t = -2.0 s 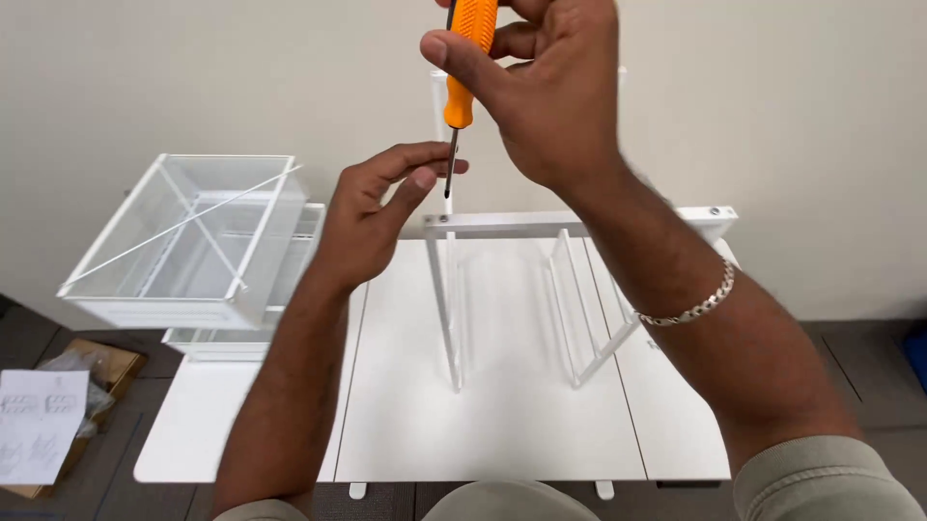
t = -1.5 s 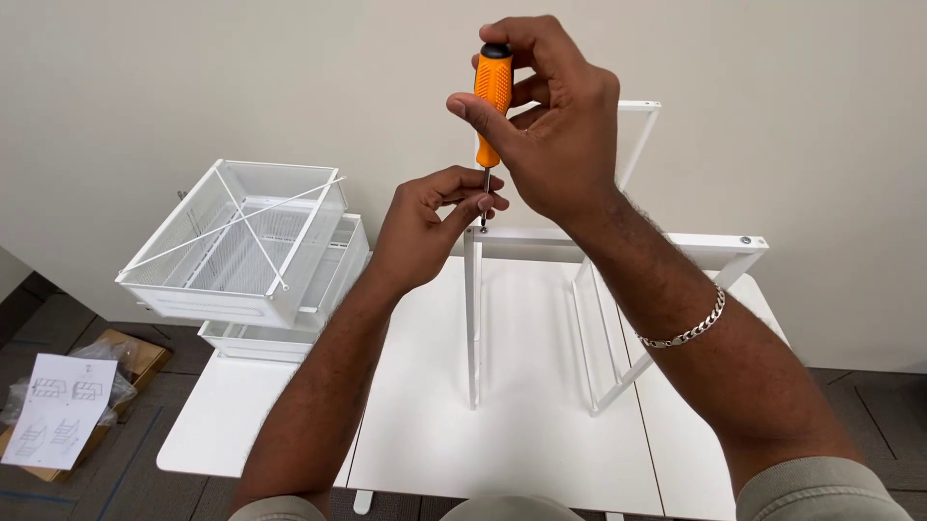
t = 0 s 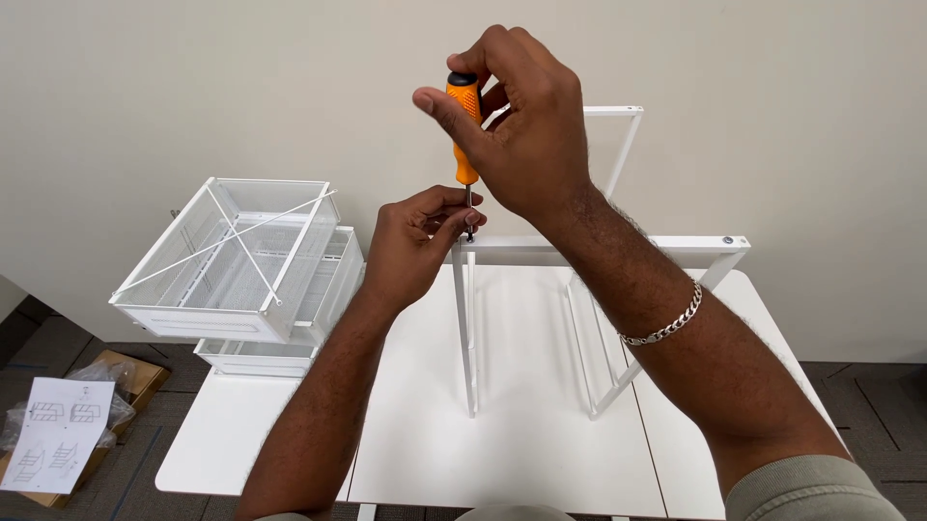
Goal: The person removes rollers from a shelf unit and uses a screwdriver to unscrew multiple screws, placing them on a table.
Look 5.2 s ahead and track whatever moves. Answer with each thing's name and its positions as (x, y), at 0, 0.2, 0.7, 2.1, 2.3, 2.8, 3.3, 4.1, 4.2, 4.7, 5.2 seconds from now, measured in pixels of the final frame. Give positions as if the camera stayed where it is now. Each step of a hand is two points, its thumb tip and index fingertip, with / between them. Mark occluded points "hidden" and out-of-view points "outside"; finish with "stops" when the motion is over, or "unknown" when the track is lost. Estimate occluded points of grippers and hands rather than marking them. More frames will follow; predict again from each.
orange-handled screwdriver: (465, 159) (464, 159) (469, 158) (485, 157) (489, 157) (491, 155) (487, 157) (498, 157) (492, 157) (485, 164) (487, 166)
small silver screw: (471, 239) (472, 237) (474, 240) (484, 243) (486, 241) (489, 242) (487, 241) (480, 240) (479, 239) (486, 242) (486, 241)
left hand: (470, 211)/(479, 205) (472, 214)/(478, 207) (479, 221)/(480, 218) (498, 258)/(502, 242) (501, 254)/(504, 240) (481, 153)/(526, 154) (486, 157)/(512, 164) (501, 245)/(487, 228) (498, 250)/(496, 249) (507, 250)/(517, 244) (507, 250)/(516, 242)
right hand: (418, 96)/(457, 78) (425, 95)/(453, 83) (428, 97)/(453, 79) (490, 88)/(472, 77) (493, 88)/(473, 77) (471, 97)/(474, 73) (488, 94)/(466, 76) (501, 58)/(490, 100) (491, 53)/(488, 99) (465, 25)/(493, 100) (464, 34)/(466, 103)

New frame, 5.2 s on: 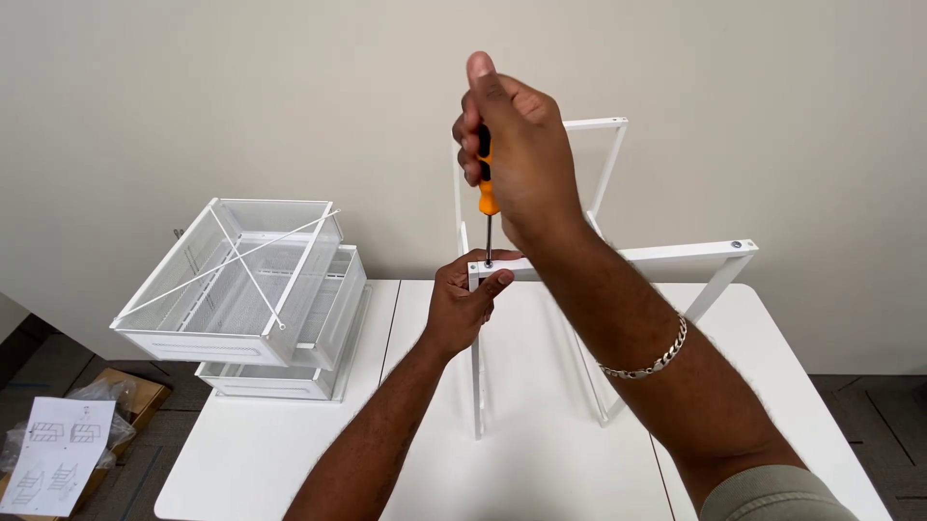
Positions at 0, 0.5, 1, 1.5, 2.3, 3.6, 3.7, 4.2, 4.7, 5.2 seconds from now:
orange-handled screwdriver: (488, 190) (487, 179) (489, 182) (483, 193) (466, 188) (463, 191) (463, 190) (462, 187) (470, 190) (472, 191)
right hand: (463, 59)/(465, 127) (493, 45)/(469, 120) (454, 51)/(495, 123) (466, 39)/(464, 131) (446, 48)/(463, 129) (442, 57)/(447, 118) (446, 53)/(431, 124) (441, 99)/(440, 100) (449, 106)/(463, 109) (482, 96)/(454, 105)

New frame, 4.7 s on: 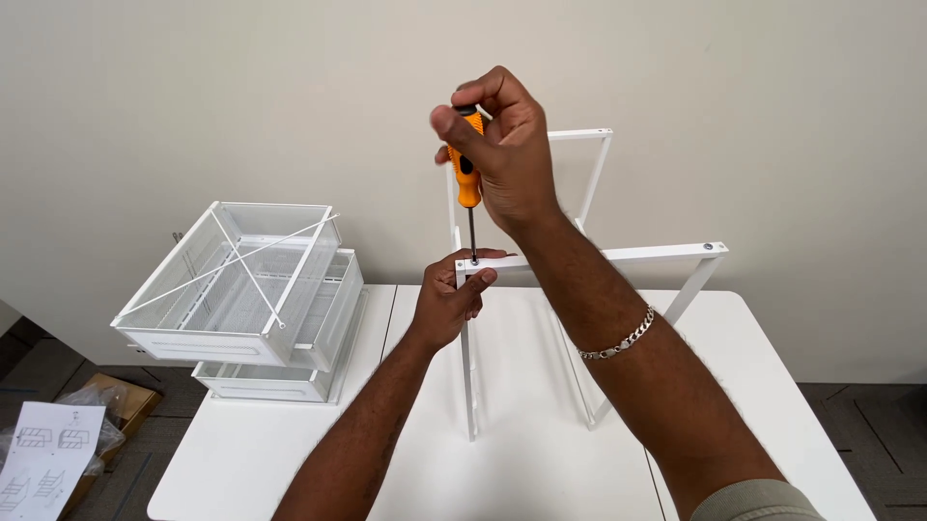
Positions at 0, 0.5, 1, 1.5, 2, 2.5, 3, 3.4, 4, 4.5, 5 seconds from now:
right hand: (450, 105)/(463, 110) (480, 97)/(454, 106) (467, 105)/(457, 82) (450, 118)/(449, 99) (453, 113)/(473, 109) (466, 111)/(468, 103) (465, 110)/(467, 109) (485, 96)/(452, 100) (467, 107)/(443, 99) (458, 113)/(460, 97) (453, 123)/(491, 115)

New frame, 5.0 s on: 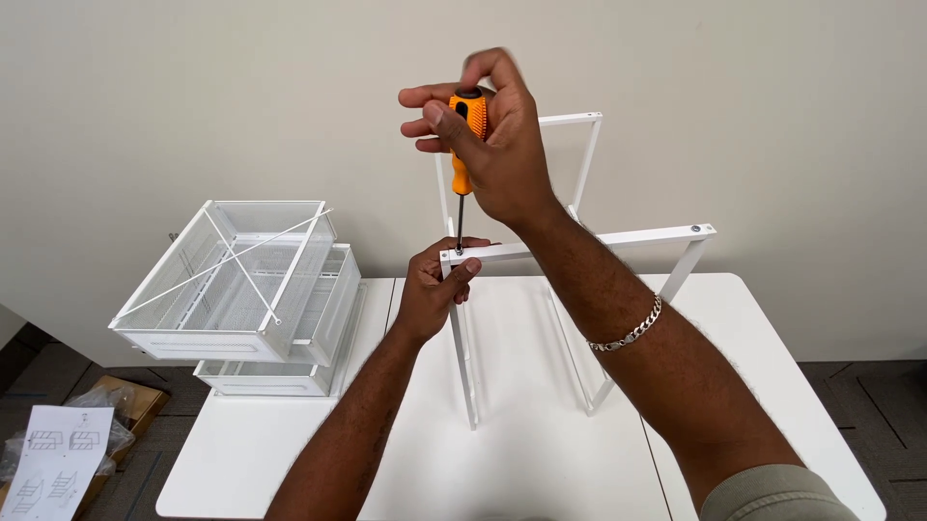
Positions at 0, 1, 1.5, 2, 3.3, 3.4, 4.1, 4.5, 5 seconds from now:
orange-handled screwdriver: (462, 169) (448, 168) (457, 165) (466, 169) (572, 309) (579, 323) (732, 385) (739, 406) (706, 400)
small silver screw: (459, 250) (460, 250) (459, 249) (458, 249) (518, 294) (532, 309) (683, 352) hidden hidden
left hand: (477, 259)/(486, 247) (460, 254)/(471, 244) (459, 254)/(464, 244) (461, 254)/(462, 247) (507, 303)/(502, 291) (527, 315)/(524, 304) (678, 358)/(672, 318) (659, 355)/(657, 340) (641, 357)/(643, 350)
right hand: (428, 108)/(467, 99) (437, 104)/(429, 81) (455, 95)/(444, 74) (440, 120)/(468, 74) (527, 290)/(538, 280) (539, 304)/(549, 294) (690, 360)/(699, 348) (728, 406)/(730, 395) (699, 400)/(699, 389)

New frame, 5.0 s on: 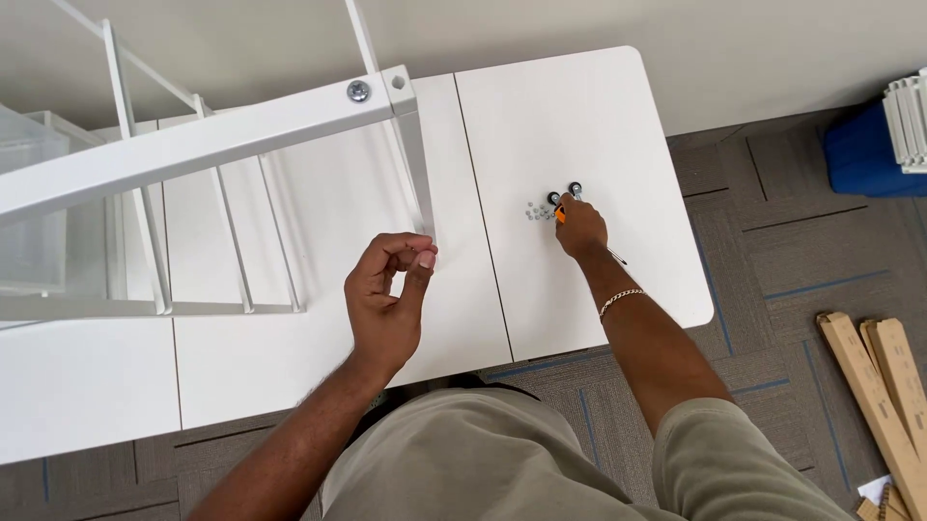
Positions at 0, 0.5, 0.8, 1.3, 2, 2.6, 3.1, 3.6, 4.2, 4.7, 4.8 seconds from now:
orange-handled screwdriver: (568, 221) (607, 180) outside hidden hidden hidden hidden hidden hidden outside outside
small silver screw: (358, 91) (358, 91) (358, 91) (358, 91) (373, 135) (379, 118) (371, 127) (380, 120) (378, 113) (386, 104) (387, 107)
left hand: (426, 254)/(431, 244) (413, 242)/(409, 237) (407, 246)/(366, 246) (385, 232)/(378, 236) (398, 212)/(331, 150) (439, 141)/(392, 95) (437, 149)/(393, 99) (432, 170)/(334, 56) outside outside outside
right hand: (560, 224)/(563, 209) (623, 144)/(619, 134) outside unknown

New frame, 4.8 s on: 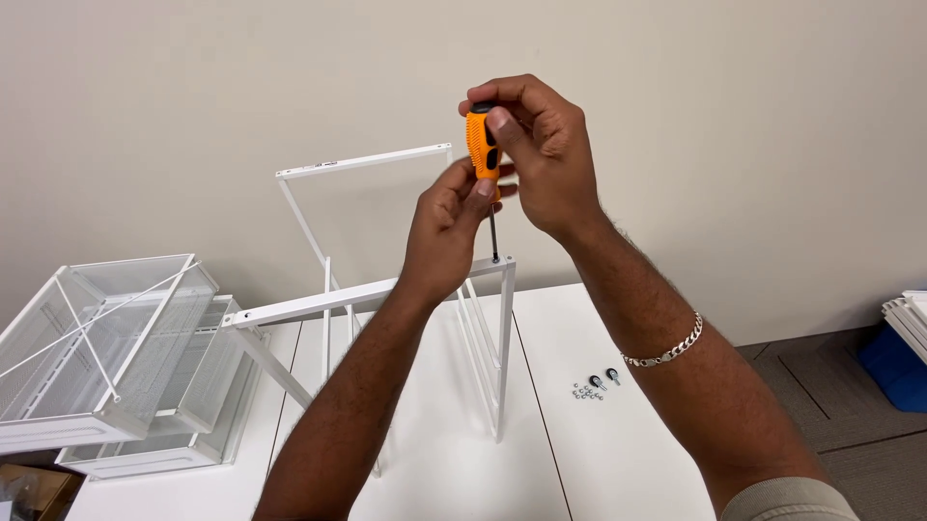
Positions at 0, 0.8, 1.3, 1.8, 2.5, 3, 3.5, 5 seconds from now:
left hand: (493, 180)/(493, 151) (509, 193)/(490, 167) (506, 191)/(506, 174) (500, 186)/(506, 167) (510, 192)/(495, 172) (511, 191)/(494, 169) (512, 194)/(495, 168) (507, 204)/(487, 186)
right hand: (491, 110)/(470, 102) (482, 106)/(481, 103) (491, 104)/(489, 100) (494, 101)/(478, 94) (477, 109)/(487, 111) (479, 112)/(483, 107) (483, 114)/(486, 106) (474, 129)/(489, 94)

